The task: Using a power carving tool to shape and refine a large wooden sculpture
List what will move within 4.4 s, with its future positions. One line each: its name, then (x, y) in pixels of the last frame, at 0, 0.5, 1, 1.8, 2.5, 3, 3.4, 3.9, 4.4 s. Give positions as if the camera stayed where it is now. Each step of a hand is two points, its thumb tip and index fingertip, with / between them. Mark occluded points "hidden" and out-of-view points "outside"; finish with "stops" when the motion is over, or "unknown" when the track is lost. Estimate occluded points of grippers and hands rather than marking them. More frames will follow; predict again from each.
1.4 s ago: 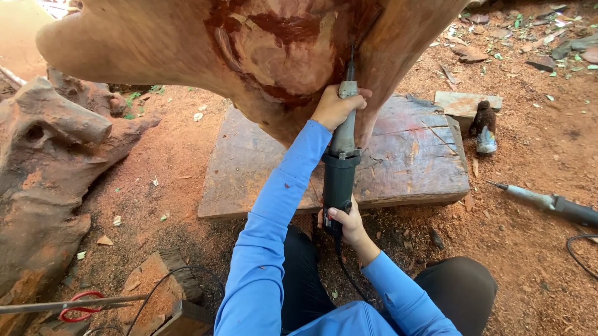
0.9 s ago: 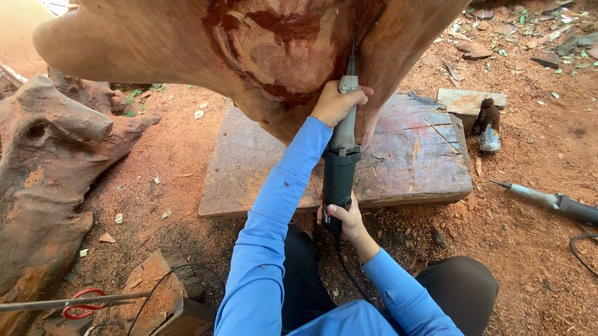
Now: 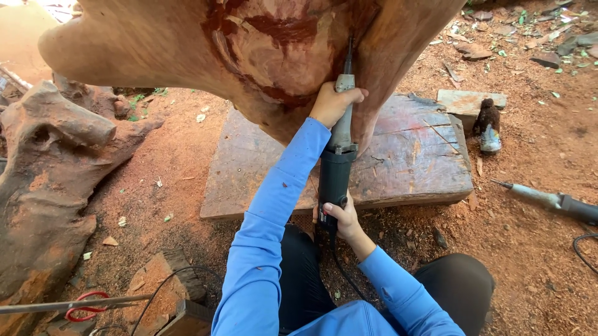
left hand: (370, 96)/(366, 93) (371, 93)/(363, 92) (360, 95)/(348, 96) (358, 98)/(345, 95) (359, 100)/(346, 97) (359, 103)/(349, 103) (362, 102)/(349, 96) (361, 107)/(353, 105) (361, 105)/(354, 105)
right hand: (318, 206)/(322, 182) (324, 202)/(326, 186) (316, 205)/(318, 186) (315, 205)/(313, 190) (311, 208)/(315, 192) (318, 210)/(321, 192) (320, 208)/(312, 195) stops

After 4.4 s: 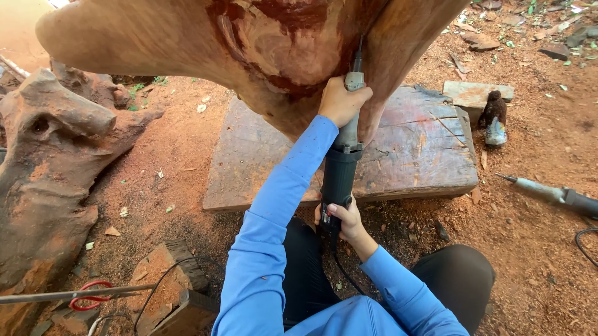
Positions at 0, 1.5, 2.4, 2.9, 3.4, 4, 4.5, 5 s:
dark green and silver die grinder: (344, 154) (352, 156) (353, 172) (293, 235) (274, 239) (265, 240) (323, 224) (416, 151)
left hand: (369, 94)/(362, 94) (374, 98)/(361, 90) (380, 119)/(369, 111) (252, 197)/(254, 188) (231, 209)/(229, 205) (223, 211)/(223, 205) (285, 176)/(285, 165) (409, 81)/(404, 73)
right hand: (327, 204)/(321, 187) (339, 208)/(337, 189) (345, 224)/(345, 202) (381, 154)/(371, 143) (370, 24)/(375, 24) (439, 212)/(440, 209) (377, 275)/(360, 226) (438, 227)/(454, 178)

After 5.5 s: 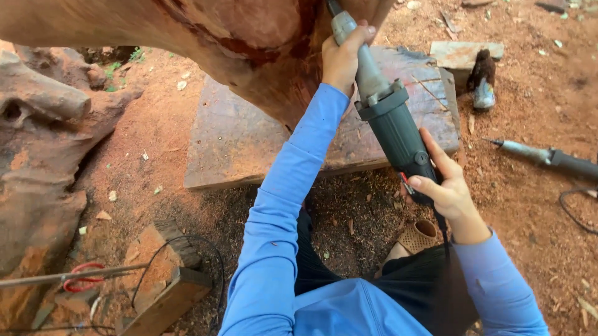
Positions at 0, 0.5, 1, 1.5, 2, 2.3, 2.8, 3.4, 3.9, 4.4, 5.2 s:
dark green and silver die grinder: (383, 105) (394, 111) (404, 101) (405, 96) (400, 93) (403, 97) (404, 98) stops
left hand: (369, 35)/(366, 27) (373, 41)/(368, 27) (375, 34)/(373, 27) (379, 29)/(378, 26) (378, 19)/(371, 28) (376, 25)/(371, 30) (372, 31)/(372, 25) (372, 36)/(372, 28) (371, 39)/(370, 29) (372, 34)/(372, 27) (376, 37)/(370, 41)
right hand: (410, 181)/(422, 131) (423, 186)/(435, 132) (440, 171)/(446, 121) (444, 165)/(446, 115) (434, 165)/(440, 114) (440, 166)/(444, 116) (442, 166)/(445, 116) (446, 167)/(448, 117) (450, 166)/(451, 117) (446, 168)/(448, 117) (448, 171)/(450, 119)

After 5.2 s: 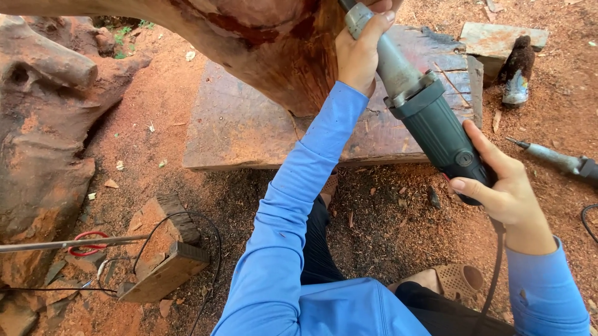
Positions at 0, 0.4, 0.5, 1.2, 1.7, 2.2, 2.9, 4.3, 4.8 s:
left hand: (389, 19)/(382, 22) (388, 16)/(387, 16) (387, 17)/(385, 16) (390, 17)/(391, 10) (389, 9)/(391, 9) (387, 5)/(384, 7) (386, 14)/(379, 16) (383, 23)/(379, 21) (383, 23)/(379, 21)
right hand: (453, 185)/(465, 125) (449, 184)/(464, 125) (451, 184)/(464, 124) (446, 185)/(461, 128) (432, 186)/(453, 130) (432, 183)/(453, 127) (440, 186)/(460, 128) (451, 188)/(466, 129) (452, 189)/(468, 129)

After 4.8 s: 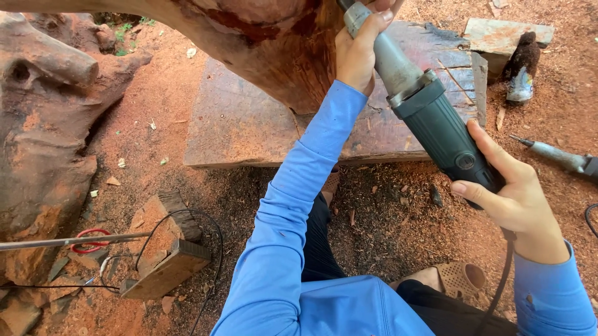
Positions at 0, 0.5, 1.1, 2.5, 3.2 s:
dark green and silver die grinder: (419, 99) (419, 99) (420, 99) (391, 127) (402, 113)
left hand: (385, 18)/(381, 17) (387, 18)/(385, 16) (390, 18)/(385, 17) (376, 45)/(371, 41) (387, 34)/(387, 33)
right hand: (454, 187)/(470, 126) (456, 187)/(471, 126) (456, 189)/(472, 128) (408, 190)/(425, 138) (420, 194)/(441, 134)

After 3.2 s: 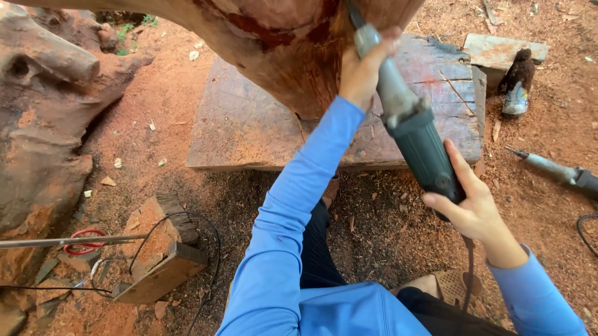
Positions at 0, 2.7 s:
dark green and silver die grinder: (409, 122) (508, 208)
left hand: (398, 48)/(397, 47) (280, 179)/(290, 174)
right hand: (425, 201)/(446, 143) (535, 250)/(527, 218)

